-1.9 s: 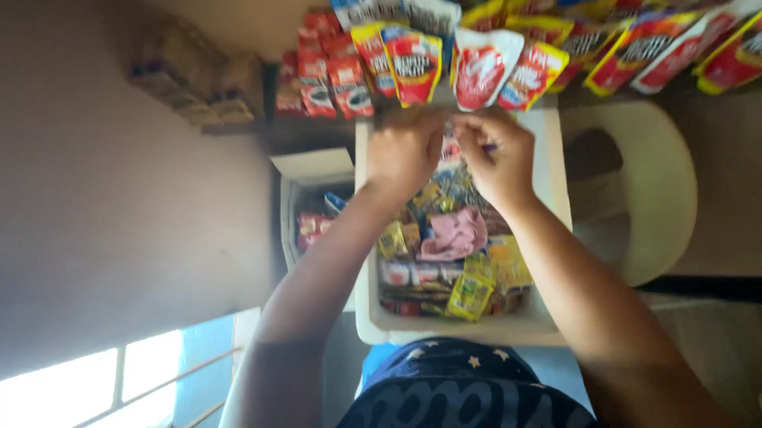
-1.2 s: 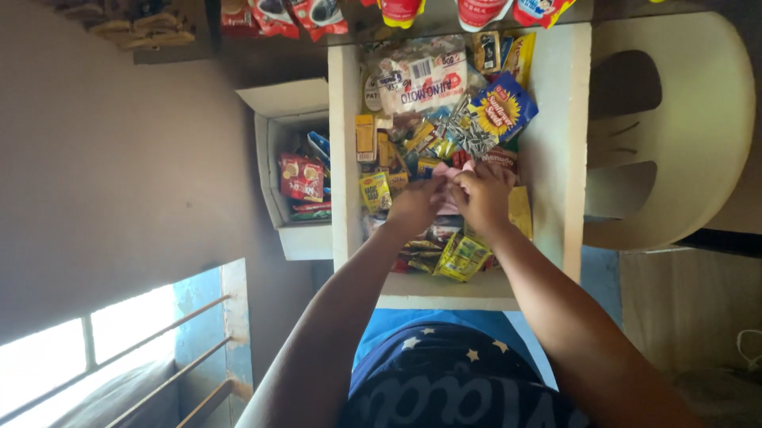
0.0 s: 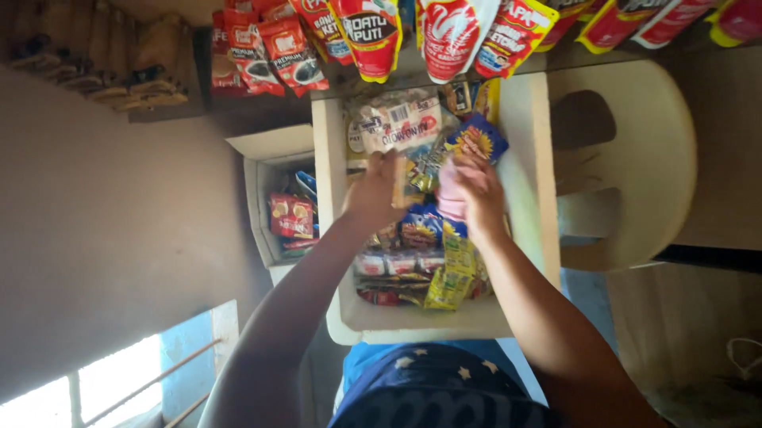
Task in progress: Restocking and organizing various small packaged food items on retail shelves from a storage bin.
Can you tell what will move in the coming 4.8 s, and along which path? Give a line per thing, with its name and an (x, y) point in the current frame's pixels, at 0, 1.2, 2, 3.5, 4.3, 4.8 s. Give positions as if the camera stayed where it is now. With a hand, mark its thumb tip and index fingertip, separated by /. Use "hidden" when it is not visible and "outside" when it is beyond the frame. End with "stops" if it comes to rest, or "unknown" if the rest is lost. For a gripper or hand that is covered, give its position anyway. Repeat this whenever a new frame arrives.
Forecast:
pink cloth: (455, 190) (451, 280) (463, 285) (453, 201) (416, 244) (416, 244)
yellow Chuckie drink carton: (401, 181) (421, 177) (426, 254) (411, 208) outside outside
left hand: (406, 214)/(390, 149) (385, 153)/(437, 153) (478, 268)/(447, 208) (390, 194)/(387, 158) outside unknown
right hand: (453, 179)/(455, 162) (448, 275)/(445, 267) (430, 302)/(422, 270) (449, 159)/(453, 141) (379, 68)/outside unknown

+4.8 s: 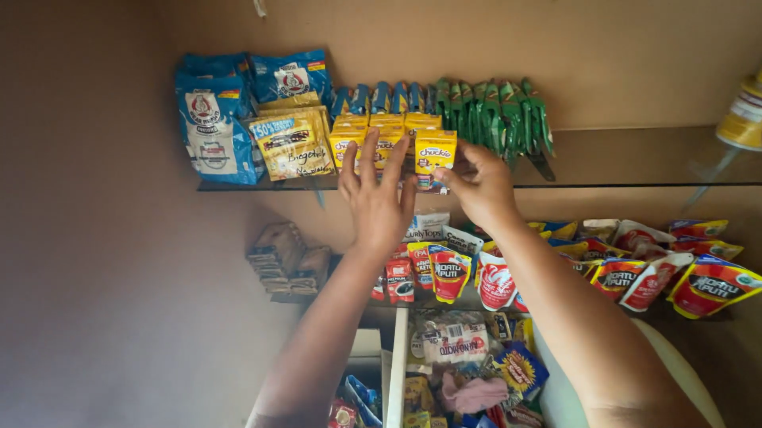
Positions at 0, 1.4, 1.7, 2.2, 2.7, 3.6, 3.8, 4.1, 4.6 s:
pink cloth: (474, 392) (474, 392) (474, 392) (474, 392) (474, 392) (462, 395) (471, 394) (511, 411) outside
yellow Chuckie drink carton: (435, 158) (421, 150) (419, 153) (424, 155) hidden hidden hidden hidden hidden
left hand: (412, 181)/(405, 141) (415, 181)/(407, 145) (414, 182)/(396, 146) (421, 190)/(404, 154) (461, 327)/(466, 304) (453, 411)/(432, 375) (459, 406)/(454, 393) (487, 416)/(495, 416) outside/(424, 410)
right hand: (437, 171)/(443, 142) (426, 175)/(435, 131) (424, 174)/(431, 132) (427, 183)/(452, 139) (468, 322)/(464, 321) outside (479, 415)/(488, 397) (522, 386)/(497, 373) (484, 422)/(487, 415)

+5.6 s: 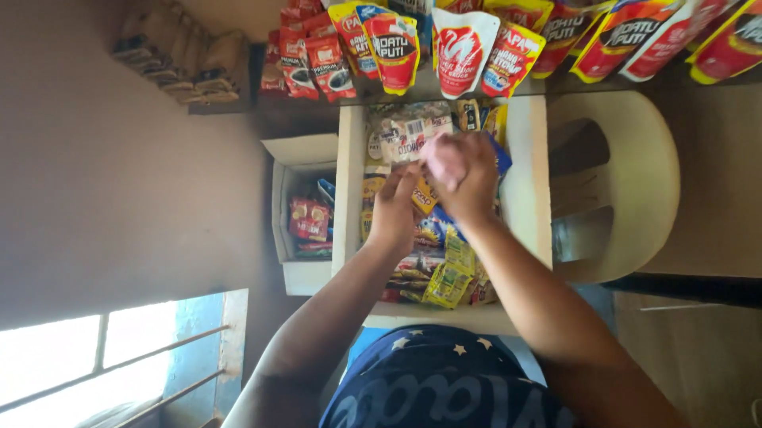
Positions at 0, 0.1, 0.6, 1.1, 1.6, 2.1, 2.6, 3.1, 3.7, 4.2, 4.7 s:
pink cloth: (443, 159) (471, 137) (487, 156) (507, 153) (540, 108) (438, 205) (470, 156) (439, 254) stops
yellow Chuckie drink carton: (420, 194) (417, 184) (431, 184) (430, 167) (441, 165) (429, 185) (432, 205) (424, 203) outside outside outside
left hand: (409, 174)/(418, 165) (419, 180)/(418, 164) (438, 194)/(430, 159) (429, 154)/(421, 153) (423, 149)/(427, 139) (419, 145)/(447, 139) (432, 195)/(449, 168) (431, 210)/(442, 165) outside outside outside
right hand: (426, 163)/(438, 149) (464, 134)/(476, 118) (452, 150)/(455, 136) (487, 128)/(471, 113) (517, 87)/(521, 65) (426, 159)/(436, 135) (452, 143)/(446, 138) (446, 210)/(425, 173) outside outside outside

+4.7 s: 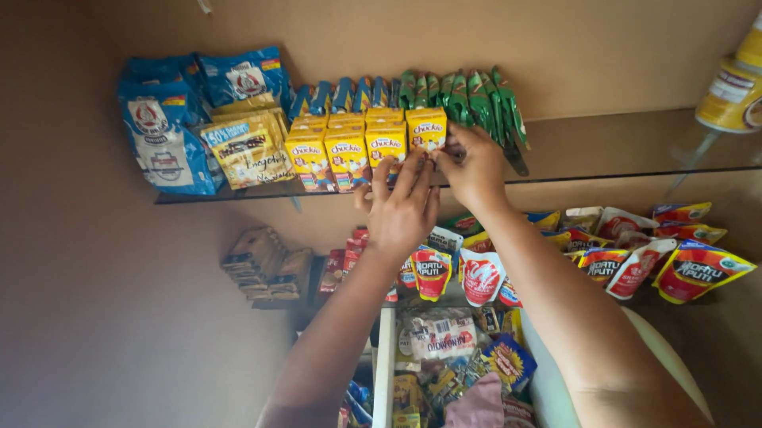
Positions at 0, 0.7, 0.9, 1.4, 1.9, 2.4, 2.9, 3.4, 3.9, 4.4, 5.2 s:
pink cloth: (479, 405) (479, 405) (479, 405) (479, 405) (445, 387) (446, 386) (463, 358) (472, 317) (484, 374) (479, 334) (474, 362)
yellow Chuckie drink carton: (406, 391) (406, 391) (406, 391) (406, 391) (400, 385) (397, 381) (440, 376) (449, 367) (441, 368) (452, 352) (432, 361)
left hand: (433, 189)/(427, 164) (428, 201)/(422, 159) (431, 213)/(431, 179) (444, 332)/(443, 329) (408, 398)/(407, 374) (414, 401)/(408, 366) (440, 369)/(437, 355) (438, 346)/(452, 343) (417, 338)/(437, 340) (440, 344)/(444, 322) (407, 339)/(429, 336)
right hand: (436, 153)/(440, 125) (430, 153)/(440, 140) (447, 164)/(457, 154) (453, 324)/(451, 322) (436, 424)/(446, 388) (455, 411)/(460, 386) (459, 384)/(472, 369) (467, 329)/(473, 316) (471, 401)/(462, 388) (478, 322)/(478, 313) (459, 394)/(456, 375)

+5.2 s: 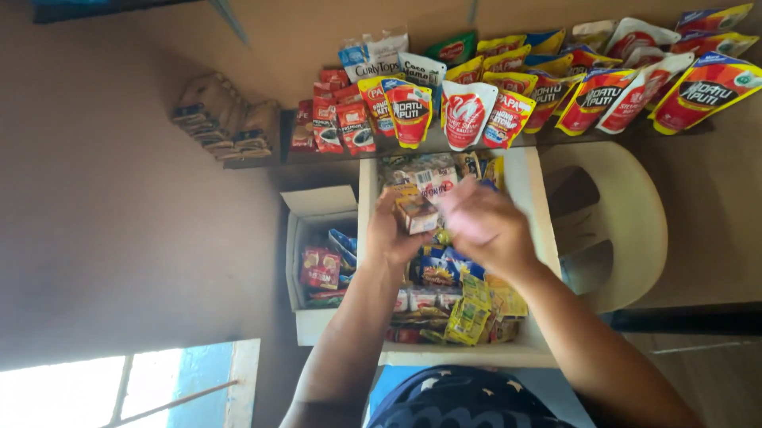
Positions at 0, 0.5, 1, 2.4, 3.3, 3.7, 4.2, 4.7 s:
pink cloth: (468, 214) (459, 192) (455, 201) (468, 268) (468, 268) (468, 268) (468, 268) (452, 267)
yellow Chuckie drink carton: (416, 210) (425, 210) (429, 215) outside outside outside hidden hidden
left hand: (389, 188)/(414, 185) (402, 188)/(425, 176) (455, 229)/(425, 188) outside outside outside (457, 178)/(460, 158) (441, 267)/(422, 258)
right hand: (444, 244)/(442, 226) (461, 170)/(457, 162) (459, 188)/(452, 185) outside outside outside (469, 172)/(467, 167) (454, 275)/(448, 267)

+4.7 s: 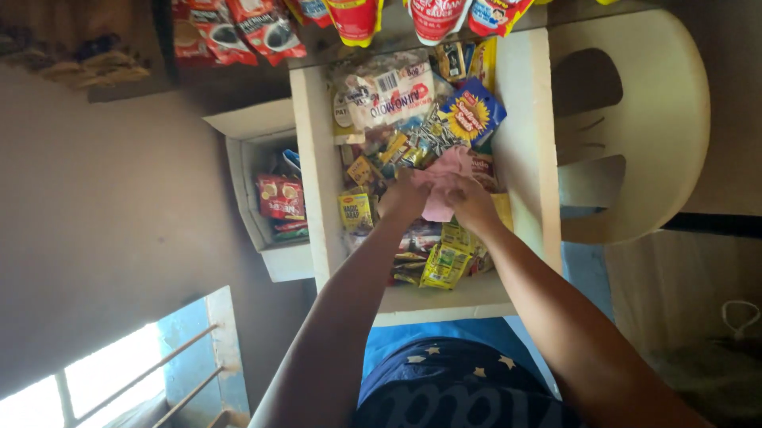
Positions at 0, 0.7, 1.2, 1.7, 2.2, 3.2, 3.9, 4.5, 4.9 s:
pink cloth: (444, 184) (464, 186) (476, 173) (477, 175) (458, 122) (470, 193) (463, 224) (488, 161) (436, 217)
yellow Chuckie drink carton: (364, 174) (364, 174) (375, 171) (379, 165) (414, 151) (419, 154) (391, 198) (405, 186) (393, 156)
left hand: (431, 184)/(406, 172) (452, 186)/(455, 171) (370, 166)/(358, 145) (392, 167)/(377, 130) (425, 137)/(413, 131) (385, 109)/(431, 92) (363, 147)/(436, 134) (377, 162)/(385, 110) (418, 149)/(371, 108)
right hand: (446, 194)/(439, 184) (492, 169)/(453, 143) (456, 183)/(468, 159) (461, 186)/(472, 161) (443, 123)/(457, 95) (445, 180)/(452, 139) (440, 216)/(446, 175) (487, 123)/(478, 105) (433, 182)/(439, 148)

